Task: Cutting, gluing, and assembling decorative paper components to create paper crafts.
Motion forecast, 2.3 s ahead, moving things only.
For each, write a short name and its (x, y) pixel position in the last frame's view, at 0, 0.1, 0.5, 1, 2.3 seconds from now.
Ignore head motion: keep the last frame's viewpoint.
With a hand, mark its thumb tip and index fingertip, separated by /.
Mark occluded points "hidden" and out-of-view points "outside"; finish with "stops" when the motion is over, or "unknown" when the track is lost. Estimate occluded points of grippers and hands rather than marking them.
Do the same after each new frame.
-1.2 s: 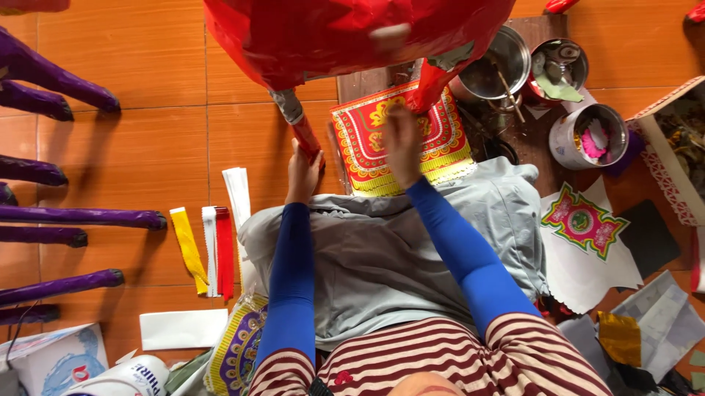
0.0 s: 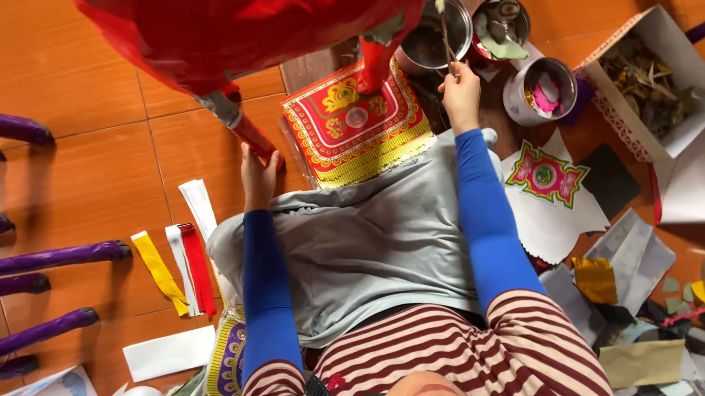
wooden-handled glue brush: (447, 44) (453, 46) (461, 52) (445, 80) (452, 83)
left hand: (277, 151)/(253, 135) (278, 152)/(249, 132) (302, 163)/(289, 151) (340, 171)/(325, 160) (334, 159)/(324, 165)
right hand: (452, 68)/(447, 61) (454, 77)/(449, 65) (467, 74)/(466, 64) (448, 91)/(441, 92) (449, 98)/(445, 96)

